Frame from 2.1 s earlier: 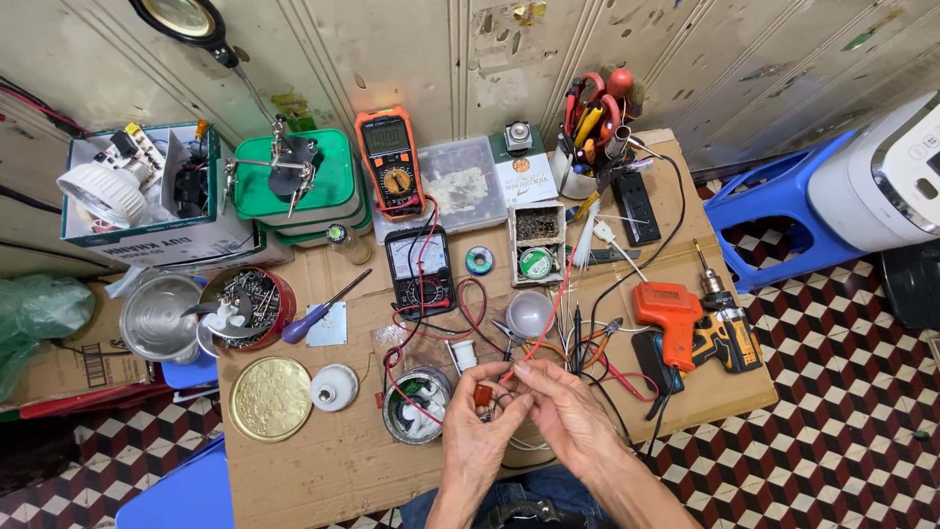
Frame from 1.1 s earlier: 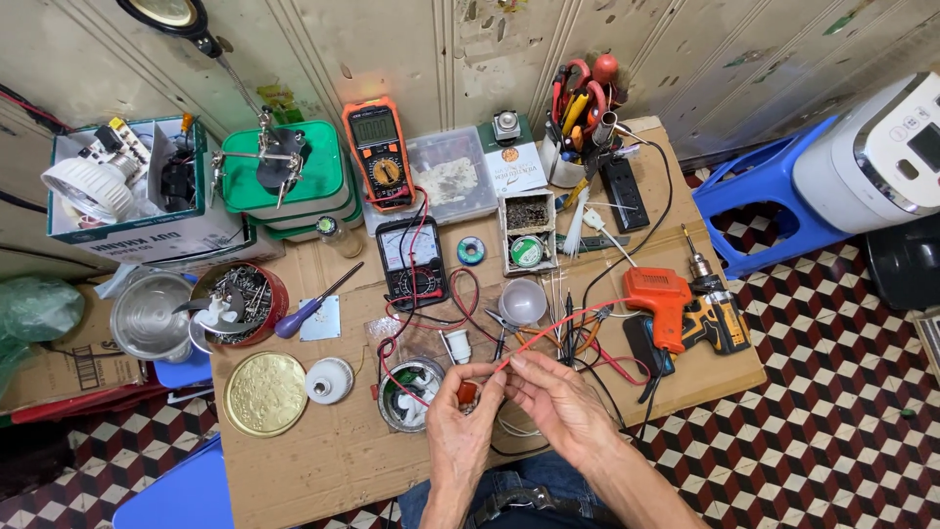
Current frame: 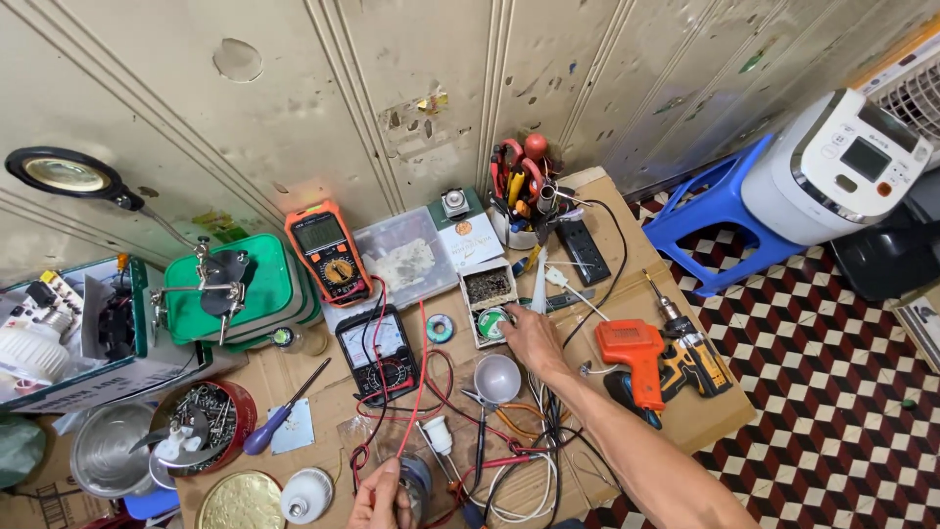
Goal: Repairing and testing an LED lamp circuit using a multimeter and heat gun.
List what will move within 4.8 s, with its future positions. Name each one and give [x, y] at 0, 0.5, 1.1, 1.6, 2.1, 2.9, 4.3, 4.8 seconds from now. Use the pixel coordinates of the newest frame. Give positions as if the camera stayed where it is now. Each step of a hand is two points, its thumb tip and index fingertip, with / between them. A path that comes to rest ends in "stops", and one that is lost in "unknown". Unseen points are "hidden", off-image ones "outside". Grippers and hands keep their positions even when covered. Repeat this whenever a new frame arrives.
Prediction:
LED driver circuit with red capacitor and bulb base: hidden hidden hidden hidden [428, 429] [424, 463] [419, 475] [423, 472]
long red heat-shrink tube: [423, 375] [430, 372] [436, 372] [431, 351] [434, 257] stops
small round green-and-white tin: [492, 323] [486, 328] [488, 324] [488, 327] [566, 325] [573, 314] stops
left hand: [390, 470]/[395, 468] [396, 461]/[402, 465] [400, 461]/[404, 466] [403, 425]/[409, 429] [420, 370]/[427, 363] [420, 416]/[426, 410] [418, 429]/[426, 422] [422, 426]/[431, 419]
right hand: [501, 322]/[507, 308] [496, 336]/[502, 314] [500, 334]/[501, 310] [497, 334]/[498, 316] [580, 324]/[585, 317] [508, 333]/[491, 327] [501, 322]/[494, 310] [517, 346]/[493, 325]

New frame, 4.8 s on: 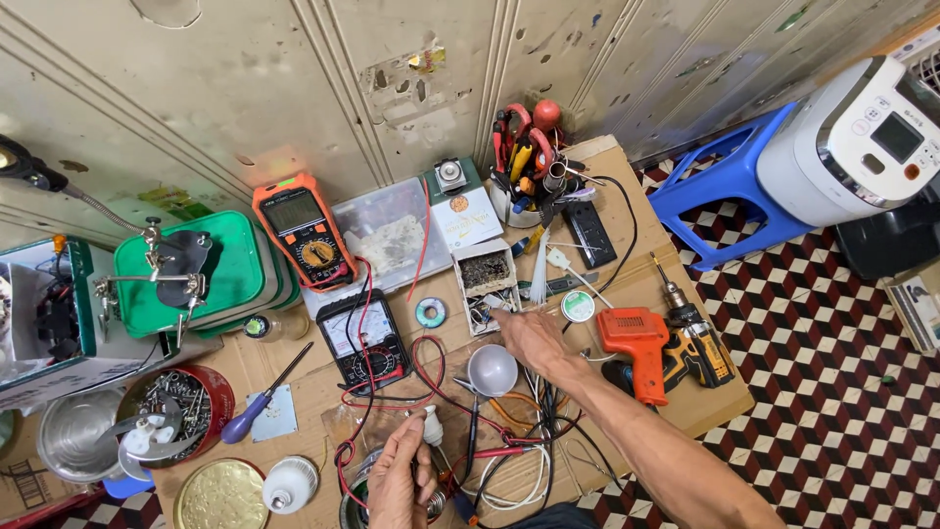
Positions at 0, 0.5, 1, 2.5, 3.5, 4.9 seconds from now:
right hand: [516, 337]/[491, 312] [505, 315]/[506, 294] [499, 322]/[491, 303] [515, 298]/[521, 292] [515, 312]/[504, 295] [502, 307]/[500, 304]

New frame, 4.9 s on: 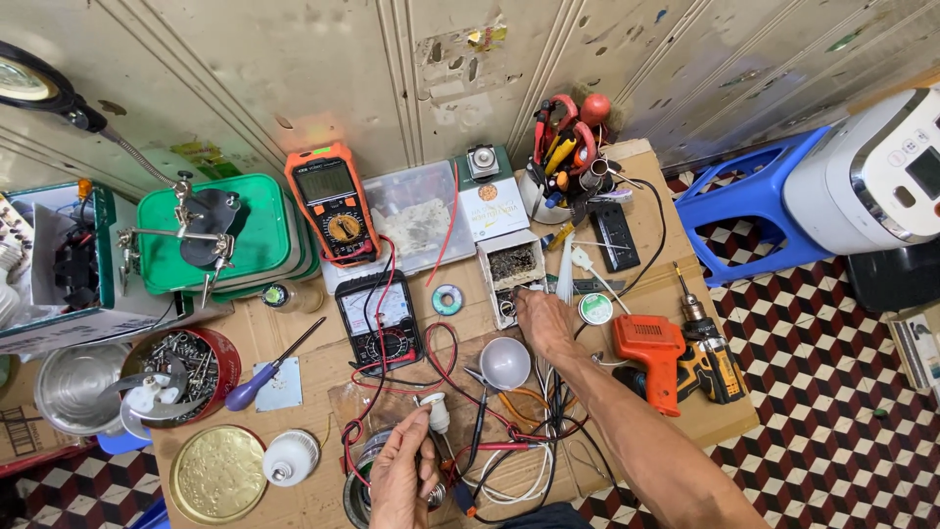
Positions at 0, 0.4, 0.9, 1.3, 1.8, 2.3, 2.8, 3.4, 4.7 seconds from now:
LED driver circuit with red capacitor and bulb base: [419, 464] [422, 466] [423, 466] [425, 470] [425, 469] [422, 468] [416, 468] [424, 527] outside
short red heat-shrink sleeve: hidden hidden hidden hidden hidden hidden [529, 310] [532, 400] outside
left hand: [421, 419]/[429, 410] [423, 422]/[432, 412] [424, 420]/[432, 411] [426, 424]/[434, 416] [424, 424]/[432, 415] [420, 424]/[429, 417] [408, 436]/[419, 409] [426, 480]/[443, 454] outside
right hand: [520, 301]/[517, 298] [520, 304]/[522, 308] [517, 303]/[523, 291] [517, 298]/[521, 301] [519, 304]/[521, 298] [520, 302]/[521, 300] [534, 307]/[532, 305] [551, 401]/[542, 383] outside

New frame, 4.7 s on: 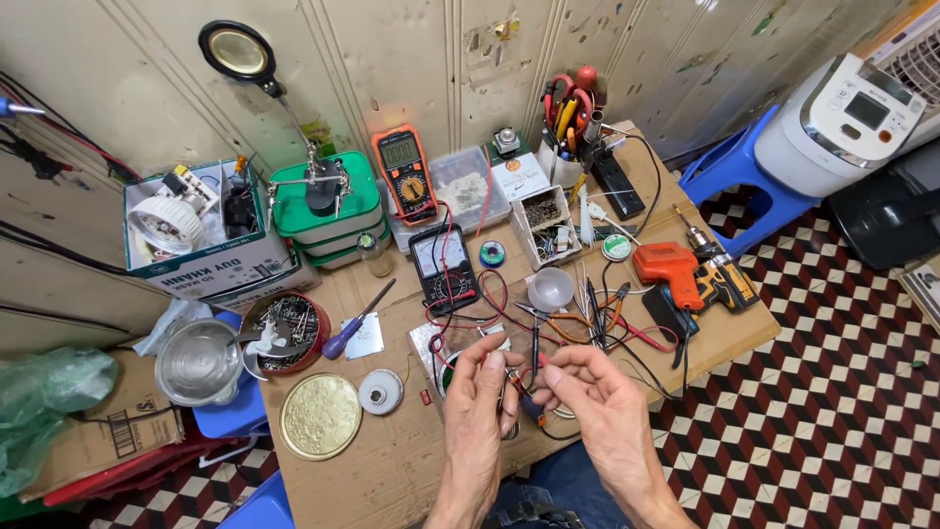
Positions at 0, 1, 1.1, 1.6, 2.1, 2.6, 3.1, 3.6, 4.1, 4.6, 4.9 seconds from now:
LED driver circuit with red capacitor and bulb base: [499, 400] [489, 360] [488, 360] [493, 361] [484, 359] [486, 362] [486, 364] [489, 365] [472, 348] [482, 358] [474, 362]
short red heat-shrink sleeve: [542, 360] hidden hidden hidden [549, 312] [543, 329] [544, 336] [535, 339] [491, 311] [481, 301] [472, 310]
left hand: [492, 356]/[503, 338] [526, 359]/[523, 348] [524, 357]/[524, 351] [528, 361]/[527, 358] [518, 349]/[517, 346] [522, 351]/[518, 345] [523, 353]/[519, 346] [523, 355]/[521, 341] [479, 329]/[484, 323] [469, 319]/[477, 312] [462, 327]/[467, 319]
right hand: [553, 377]/[544, 368] [549, 346]/[542, 349] [548, 342]/[541, 345] [555, 345]/[550, 350] [570, 331]/[552, 314] [571, 324]/[552, 317] [571, 323]/[552, 324] [556, 331]/[538, 324] [534, 342]/[523, 324] [486, 347]/[481, 340] [480, 345]/[470, 355]

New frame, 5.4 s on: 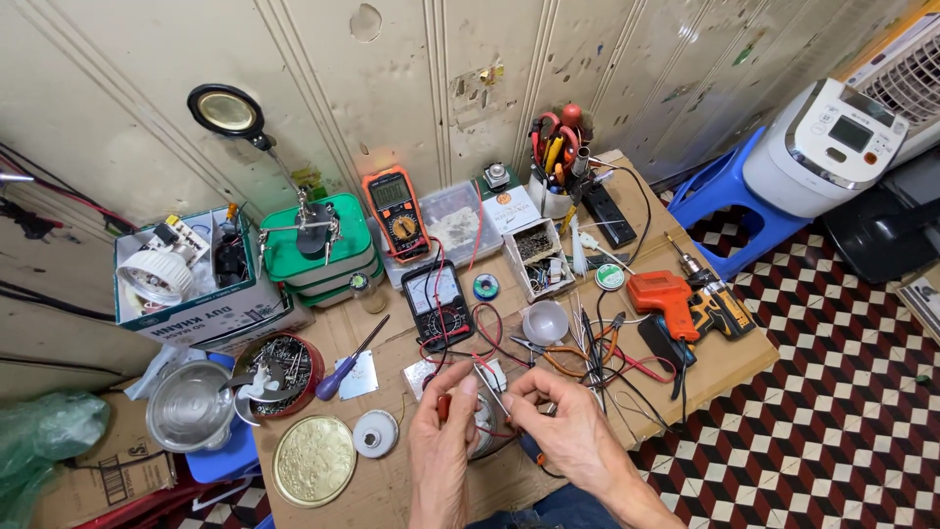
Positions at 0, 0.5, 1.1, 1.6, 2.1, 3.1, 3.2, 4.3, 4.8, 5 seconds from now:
LED driver circuit with red capacitor and bulb base: [455, 407] [459, 408] [466, 407] [473, 404] [487, 400] [479, 385] stops
short red heat-shrink sleeve: [480, 361] [492, 378] [507, 399] [524, 400] [520, 397] stops
left hand: [468, 382]/[472, 368] [483, 386]/[483, 391] [482, 383]/[488, 386] [452, 377]/[471, 360] [464, 381]/[484, 365] [475, 389]/[472, 356] stops
right hand: [509, 400]/[508, 407] [520, 409]/[526, 402] [517, 408]/[511, 385] [545, 421]/[528, 405] [542, 414]/[531, 404] [537, 408]/[524, 406] stops

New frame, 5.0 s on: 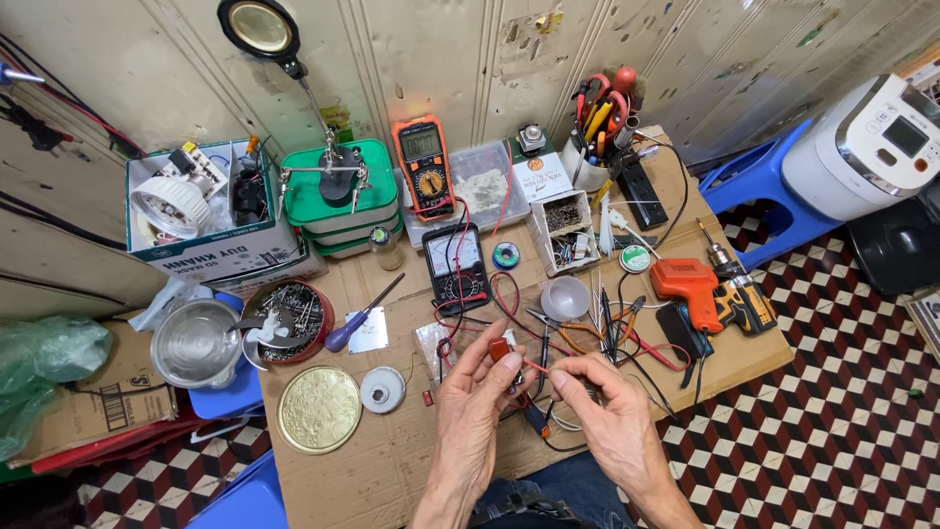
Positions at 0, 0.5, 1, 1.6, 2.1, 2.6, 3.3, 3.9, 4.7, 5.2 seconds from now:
LED driver circuit with red capacitor and bulb base: [504, 356] [501, 356] [502, 360] [529, 365] [535, 369] [535, 365] [529, 364] [525, 362] [536, 314] [523, 326]
orange soldering gun: [686, 284] [686, 284] [686, 284] [686, 284] [686, 284] [686, 284] [686, 284] [686, 284] [677, 281] [792, 333]
short red heat-shrink sleeve: [536, 366] [532, 372] [524, 391] [538, 409] [538, 419] [533, 420] [525, 421] [525, 414] [548, 353] [530, 371]
left hand: [510, 357]/[502, 324] [510, 357]/[502, 324] [509, 365]/[507, 327] [541, 374]/[534, 333] [549, 381]/[543, 339] [547, 382]/[531, 330] [536, 374]/[530, 337] [532, 369]/[526, 341] [545, 318]/[533, 293] [530, 333]/[527, 303]
right hand: [558, 379]/[553, 378] [552, 388]/[542, 385] [562, 376]/[555, 369] [557, 370]/[546, 364] [563, 371]/[551, 365] [561, 367]/[552, 363] [557, 367]/[547, 365] [598, 365]/[586, 362] [670, 305]/[696, 307] [720, 353]/[719, 318]

